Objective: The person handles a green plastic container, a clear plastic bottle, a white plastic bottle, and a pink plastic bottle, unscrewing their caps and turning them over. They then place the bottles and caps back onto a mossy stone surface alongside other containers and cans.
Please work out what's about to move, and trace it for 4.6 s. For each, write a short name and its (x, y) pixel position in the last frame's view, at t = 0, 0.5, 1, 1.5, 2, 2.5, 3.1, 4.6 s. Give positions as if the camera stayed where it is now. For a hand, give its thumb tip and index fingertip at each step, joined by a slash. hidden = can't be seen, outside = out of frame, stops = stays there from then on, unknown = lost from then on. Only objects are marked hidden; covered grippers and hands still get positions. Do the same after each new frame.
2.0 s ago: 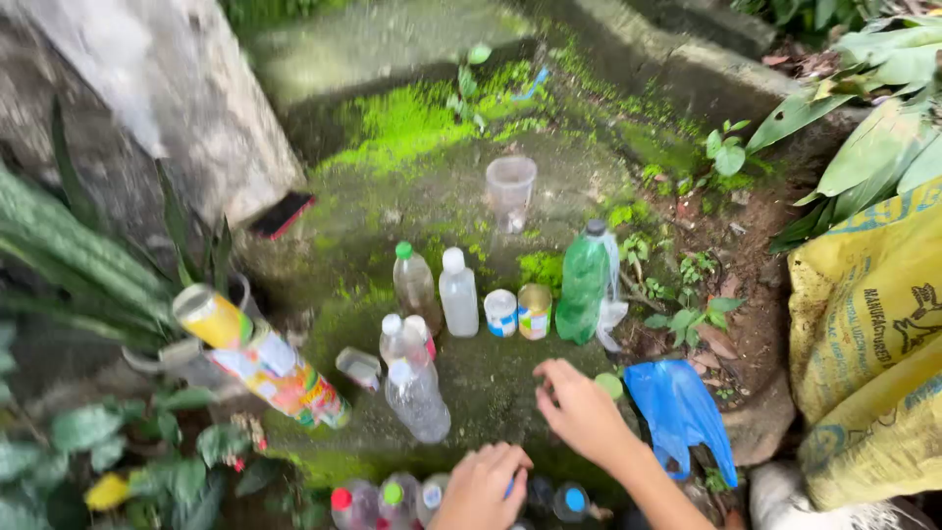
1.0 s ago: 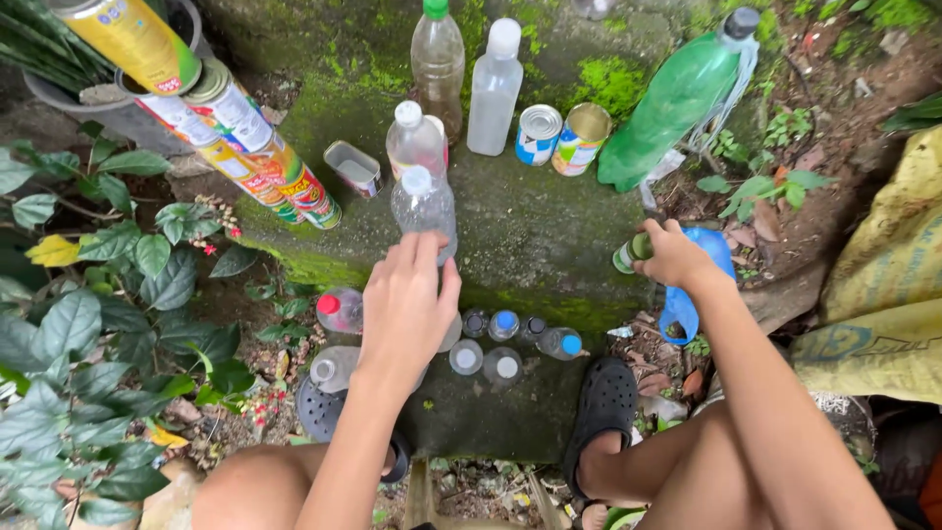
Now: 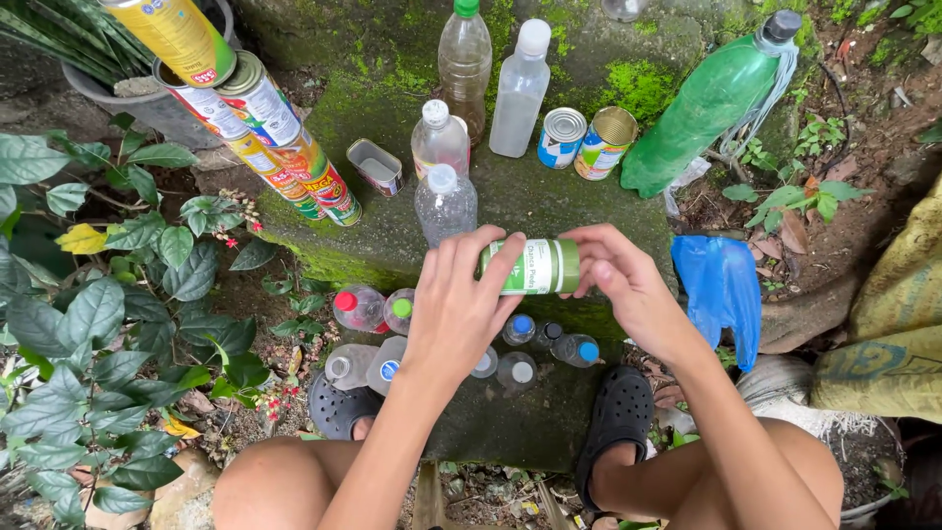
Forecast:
small green plastic jar with white label: (524, 266) (552, 282) (574, 286) (574, 289) (568, 294) (527, 251) (517, 268) (514, 256)
green jar lid with white inside: (568, 266) (594, 274) (605, 278) (601, 273) (602, 278) (571, 240) (565, 270) (561, 264)
left hand: (514, 297)/(516, 238) (562, 319)/(530, 252) (583, 320)/(542, 268) (595, 313)/(542, 287) (599, 306)/(555, 284) (512, 237)/(512, 261) (512, 241)/(507, 261) (504, 225)/(493, 259)
right hand: (589, 261)/(564, 241) (587, 262)/(571, 252) (606, 256)/(572, 264) (618, 247)/(575, 275) (634, 257)/(588, 275) (593, 247)/(590, 210) (572, 307)/(570, 241) (552, 297)/(563, 237)

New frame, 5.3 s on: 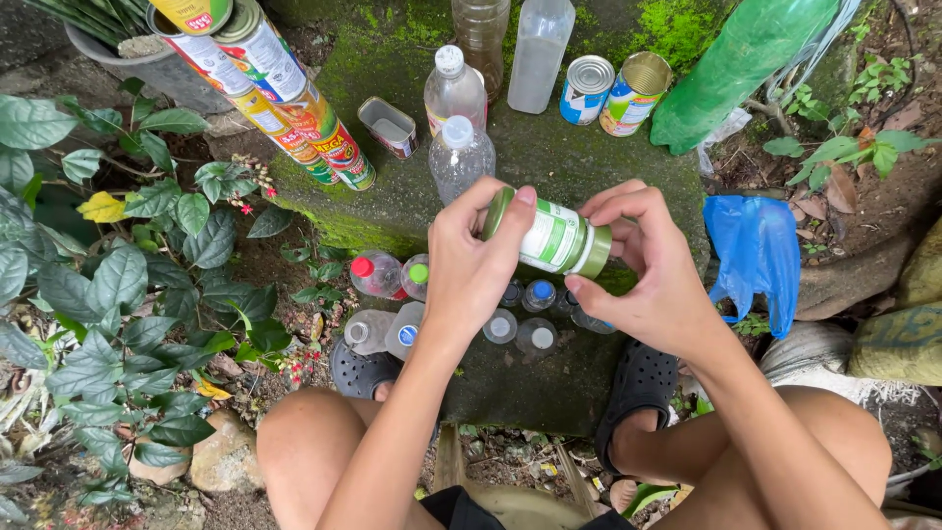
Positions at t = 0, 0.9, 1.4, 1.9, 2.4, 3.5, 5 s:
small green plastic jar with white label: (539, 233) (538, 243) (516, 217) (533, 236) (508, 207) (514, 220) (539, 235)
green jar lid with white inside: (595, 252) (600, 268) (647, 241) (616, 240) (614, 229) (609, 240) (595, 246)
left hand: (528, 193)/(515, 225) (506, 192)/(508, 214) (464, 173)/(500, 194) (487, 184)/(527, 213) (452, 179)/(490, 194) (470, 200)/(499, 195) (525, 200)/(519, 213)
right hand: (568, 284)/(599, 220) (571, 292)/(595, 236) (688, 223)/(658, 201) (662, 208)/(603, 199) (671, 190)/(603, 184) (616, 225)/(601, 215) (583, 284)/(595, 231)

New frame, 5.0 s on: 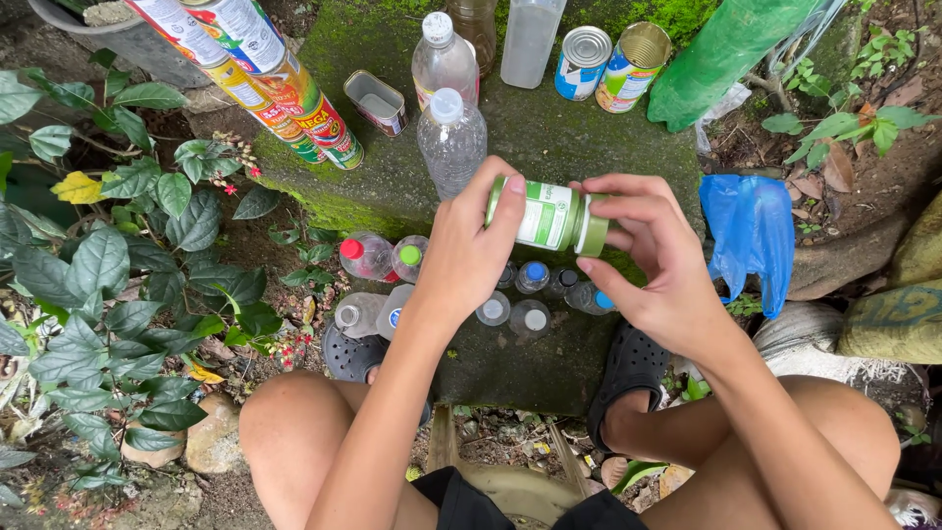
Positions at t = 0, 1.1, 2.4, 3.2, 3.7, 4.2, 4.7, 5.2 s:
small green plastic jar with white label: (534, 215) (562, 237) (570, 245) (543, 209) (532, 227) (551, 221) (530, 215) (545, 240)
green jar lid with white inside: (593, 225) (619, 252) (626, 267) (593, 220) (571, 238) (600, 241) (573, 233) (593, 247)
left hand: (519, 178)/(514, 193) (545, 218)/(535, 196) (554, 226)/(547, 200) (517, 171)/(516, 177) (508, 174)/(518, 216) (534, 185)/(532, 185) (498, 163)/(505, 200) (517, 190)/(534, 248)
right hand: (581, 266)/(593, 210) (621, 193)/(578, 251) (637, 200)/(590, 224) (626, 199)/(575, 221) (559, 268)/(587, 213) (616, 218)/(577, 243) (558, 267)/(583, 200) (561, 264)/(602, 218)

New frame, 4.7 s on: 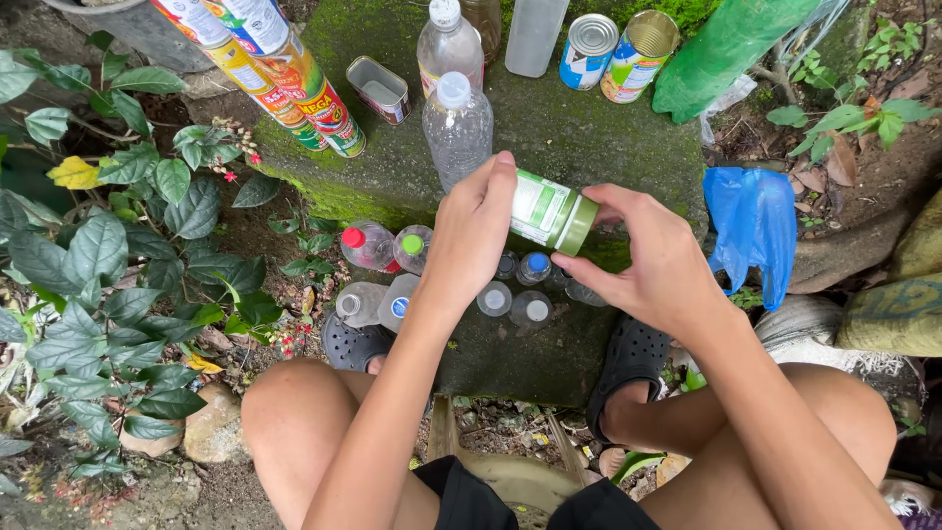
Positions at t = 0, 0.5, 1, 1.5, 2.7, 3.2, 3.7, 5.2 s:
small green plastic jar with white label: (536, 209) (550, 234) (557, 222) (638, 279) (616, 243) stops
green jar lid with white inside: (578, 227) (599, 241) (605, 220) (612, 231) (546, 240) stops
left hand: (504, 156)/(510, 193) (523, 183)/(538, 242) (517, 182)/(538, 235) (631, 309)/(636, 285) (601, 295)/(616, 213) stops
right hand: (563, 262)/(589, 193) (567, 258)/(608, 212) (595, 213)/(605, 203) (659, 182)/(633, 195) (594, 278)/(661, 210) stops

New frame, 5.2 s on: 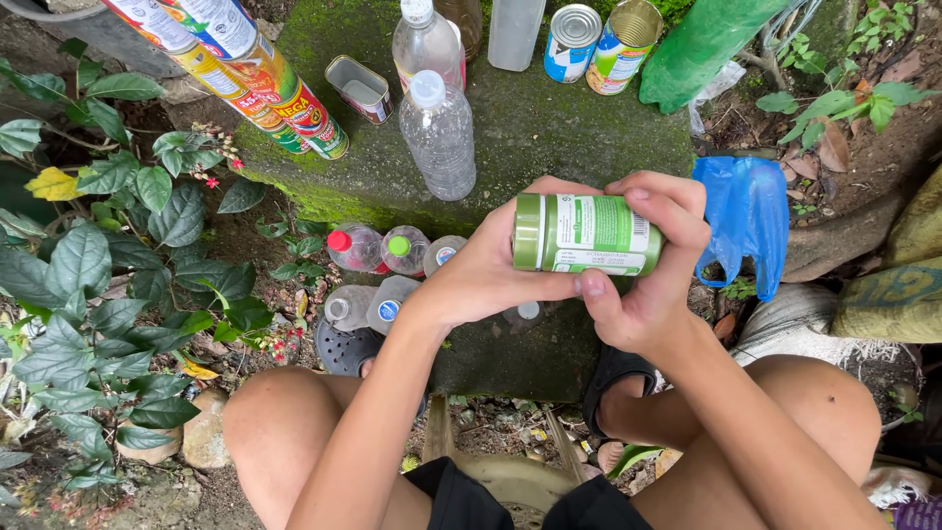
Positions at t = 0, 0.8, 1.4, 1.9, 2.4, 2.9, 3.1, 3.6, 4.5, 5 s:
small green plastic jar with white label: (598, 234) (553, 229) (551, 204) hidden hidden hidden hidden hidden hidden hidden
green jar lid with white inside: (527, 233) (578, 213) (581, 199) hidden hidden hidden hidden hidden hidden hidden
clear ribbed plastic bottle with white cap: (437, 137) (437, 137) (437, 137) (437, 137) (437, 137) (437, 137) (437, 137) (437, 137) (437, 137) (446, 115)
left hand: (586, 287)/(597, 204) (577, 259)/(563, 189) (483, 219)/(461, 193) (471, 205)/(451, 189) (449, 207)/(427, 184) (449, 202)/(427, 175) (456, 203)/(434, 174) (464, 203)/(447, 191) (465, 153)/(412, 76) (469, 161)/(416, 87)
right hand: (579, 266)/(642, 199) (671, 239)/(675, 189) (557, 224)/(590, 171) (464, 392)/(445, 359) (445, 350)/(445, 337) (433, 334)/(445, 309) (436, 336)/(442, 322) (478, 364)/(481, 358) (469, 339)/(447, 314) (485, 314)/(488, 293)

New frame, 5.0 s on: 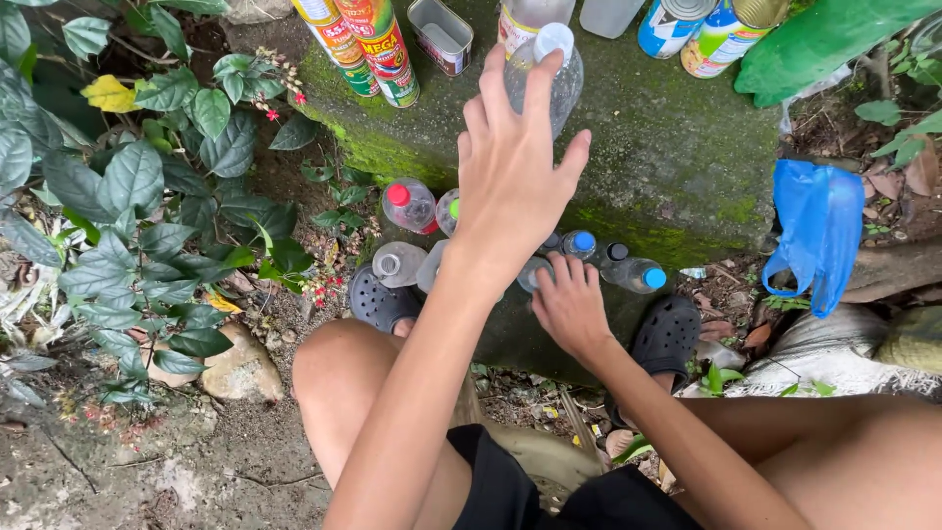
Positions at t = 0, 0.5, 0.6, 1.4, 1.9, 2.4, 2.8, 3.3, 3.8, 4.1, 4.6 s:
clear ribbed plastic bottle with white cap: (543, 85) (548, 83) (552, 81) (662, 63) outside (528, 156) (566, 183) (573, 179) (621, 152) (721, 182) (768, 198)
left hand: (582, 140)/(550, 51) (589, 142)/(552, 66) (592, 140)/(556, 62) (598, 79)/(586, 57) (676, 185)/(678, 154) (413, 78)/(533, 32) (434, 68)/(545, 17) (448, 63)/(538, 19) (509, 59)/(500, 11) (679, 200)/(666, 116) (740, 248)/(742, 173)
right hand: (535, 297)/(542, 276) (539, 292)/(552, 263) (542, 290)/(555, 261) (701, 170)/(701, 162) (703, 162)/(706, 138) (610, 296)/(605, 283) (630, 307)/(627, 290) (650, 308)/(654, 291) (774, 243)/(795, 168) outside/(917, 172) outside/(922, 160)

